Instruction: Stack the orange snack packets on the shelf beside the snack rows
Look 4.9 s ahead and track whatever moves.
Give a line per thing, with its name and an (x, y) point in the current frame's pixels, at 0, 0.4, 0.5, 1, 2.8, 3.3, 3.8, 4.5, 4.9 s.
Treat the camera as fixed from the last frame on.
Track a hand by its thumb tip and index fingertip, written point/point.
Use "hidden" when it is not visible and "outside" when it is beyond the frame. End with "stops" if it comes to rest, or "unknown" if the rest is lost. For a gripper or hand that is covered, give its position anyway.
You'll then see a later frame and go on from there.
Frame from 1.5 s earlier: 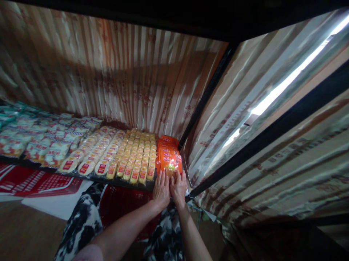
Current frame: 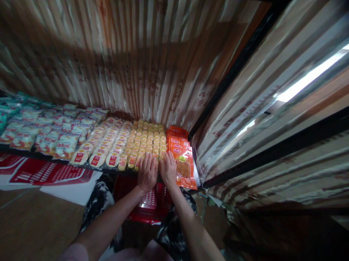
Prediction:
left hand: (155, 169)/(155, 158) (147, 164)/(146, 153) (148, 164)/(146, 154) (148, 164)/(147, 154) (161, 171)/(165, 161) (181, 178)/(185, 167) (177, 177)/(182, 168) (180, 183)/(181, 171) (180, 181)/(181, 170)
right hand: (163, 162)/(165, 153) (155, 155)/(157, 147) stops

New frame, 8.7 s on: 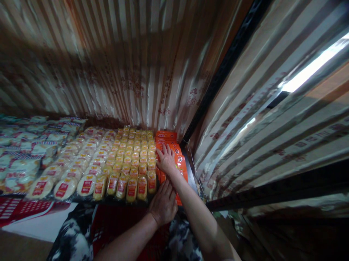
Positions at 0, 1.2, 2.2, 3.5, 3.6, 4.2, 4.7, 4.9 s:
right hand: (156, 160)/(156, 149) (157, 158)/(156, 149) (158, 160)/(157, 149) (179, 168)/(186, 161) (179, 169)/(187, 161) (176, 171)/(182, 164) (177, 171)/(182, 163) (174, 165)/(169, 157)

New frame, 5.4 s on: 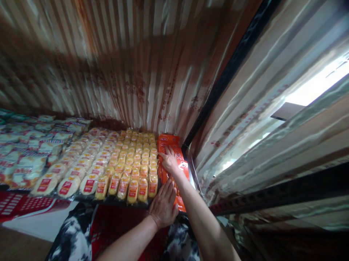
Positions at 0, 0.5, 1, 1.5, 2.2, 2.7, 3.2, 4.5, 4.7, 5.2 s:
left hand: (176, 206)/(179, 188) (176, 206)/(178, 189) (175, 207)/(178, 189) (177, 206)/(179, 188) (175, 203)/(177, 189) (175, 207)/(178, 189) (175, 206)/(178, 190) (171, 215)/(178, 200) (157, 211)/(165, 198) (130, 197)/(135, 184)
right hand: (165, 160)/(158, 153) (162, 154)/(156, 152) (163, 153)/(157, 149) (169, 155)/(164, 146) (184, 193)/(184, 183) (184, 190)/(184, 180) (183, 188)/(184, 177) (180, 187)/(184, 178) (182, 187)/(183, 178) (159, 196)/(161, 182)

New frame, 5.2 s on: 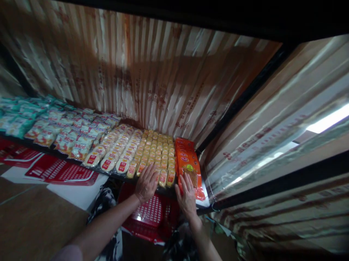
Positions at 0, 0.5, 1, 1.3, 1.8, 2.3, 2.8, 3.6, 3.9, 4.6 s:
left hand: (155, 181)/(160, 172) (153, 179)/(156, 167) (149, 177)/(151, 165) (140, 172)/(140, 160) (143, 174)/(142, 162) (146, 174)/(147, 163) (154, 175)/(156, 166) stops
right hand: (177, 186)/(180, 175) (166, 179)/(171, 169) (162, 179)/(168, 168) (157, 177)/(163, 167) (156, 175)/(161, 164) (154, 172)/(158, 163) (157, 170)/(161, 162) (180, 174)/(183, 167) (178, 175)/(182, 167) (181, 167)/(185, 161)

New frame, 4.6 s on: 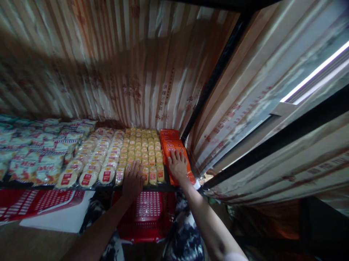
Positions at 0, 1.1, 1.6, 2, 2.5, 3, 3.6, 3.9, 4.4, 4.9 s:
left hand: (142, 176)/(143, 165) (142, 176)/(143, 166) (143, 176)/(144, 165) (144, 175)/(144, 164) (145, 177)/(146, 165) (145, 177)/(146, 166) (144, 178)/(145, 166) (144, 177)/(145, 166) (144, 177)/(146, 166) (134, 177)/(132, 165)
right hand: (169, 159)/(171, 152) (169, 158)/(172, 151) (170, 158)/(172, 151) (171, 154)/(172, 148) (141, 144)/(140, 138) (139, 145)/(139, 140) (140, 152)/(140, 145) (152, 167)/(153, 157) (152, 170)/(153, 160) (149, 174)/(152, 163)

